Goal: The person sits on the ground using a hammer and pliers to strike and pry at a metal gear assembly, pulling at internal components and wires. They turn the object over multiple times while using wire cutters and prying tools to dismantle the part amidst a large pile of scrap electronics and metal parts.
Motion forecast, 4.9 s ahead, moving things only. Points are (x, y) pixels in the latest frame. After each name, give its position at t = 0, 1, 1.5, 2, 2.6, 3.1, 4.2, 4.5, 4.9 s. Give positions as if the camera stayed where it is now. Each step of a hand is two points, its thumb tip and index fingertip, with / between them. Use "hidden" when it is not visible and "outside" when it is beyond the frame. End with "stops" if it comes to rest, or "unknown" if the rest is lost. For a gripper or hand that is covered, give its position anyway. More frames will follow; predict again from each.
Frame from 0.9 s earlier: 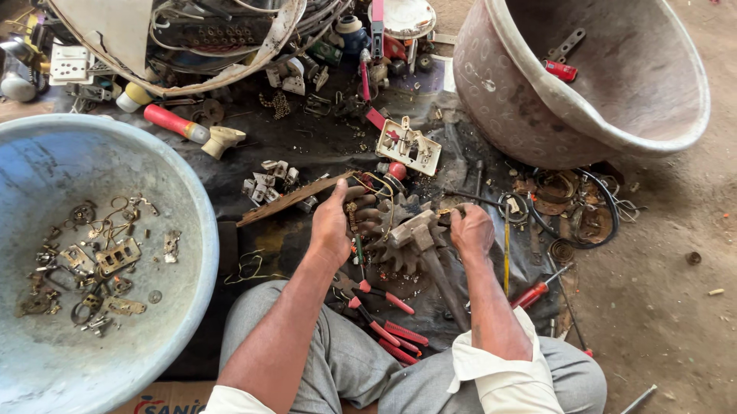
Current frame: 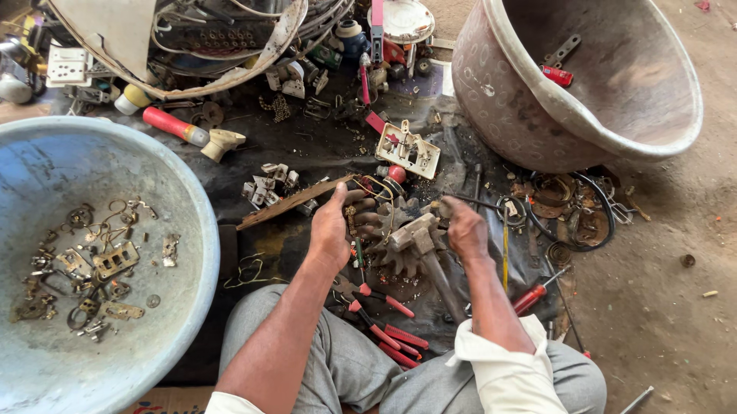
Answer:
small ridged brass-colored strip: hidden hidden (353, 209) (376, 204) (407, 221) (401, 228) (417, 238) (422, 241) (409, 230)
left hand: (339, 185)/(363, 193) (343, 187)/(367, 196) (340, 183)/(364, 191) (375, 204)/(385, 187) (402, 240)/(400, 208) (399, 243)/(394, 244) (400, 241)/(404, 231) (405, 248)/(415, 235) (396, 225)/(398, 219)
right hand: (451, 195)/(438, 186) (401, 202)/(402, 194) (439, 213)/(442, 206) (449, 222)/(446, 209) (415, 228)/(411, 223) (413, 229)/(406, 223) (415, 223)/(406, 227) (425, 219)/(418, 219) (422, 225)/(413, 220)

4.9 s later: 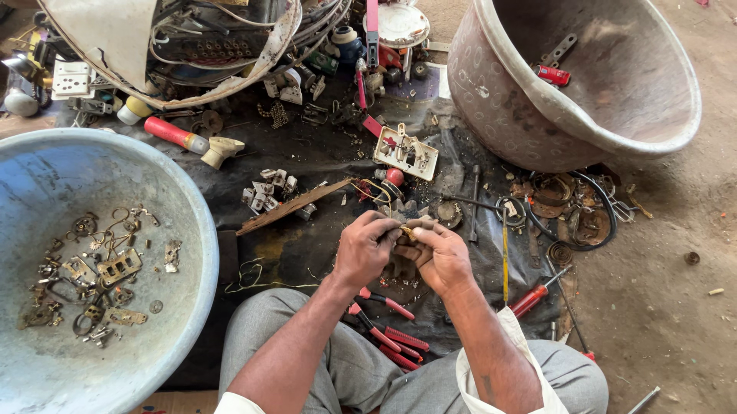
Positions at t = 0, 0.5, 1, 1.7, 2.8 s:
small ridged brass-colored strip: (408, 232) (381, 205) (391, 217) hidden (617, 27)
left hand: (395, 228)/(396, 221) (376, 217)/(382, 206) (376, 213)/(386, 201) (361, 203)/(365, 201) (309, 174)/(305, 168)
right hand: (421, 227)/(412, 222) (419, 226)/(411, 219) (398, 235)/(394, 236) (534, 214)/(522, 219) (408, 169)/(408, 155)

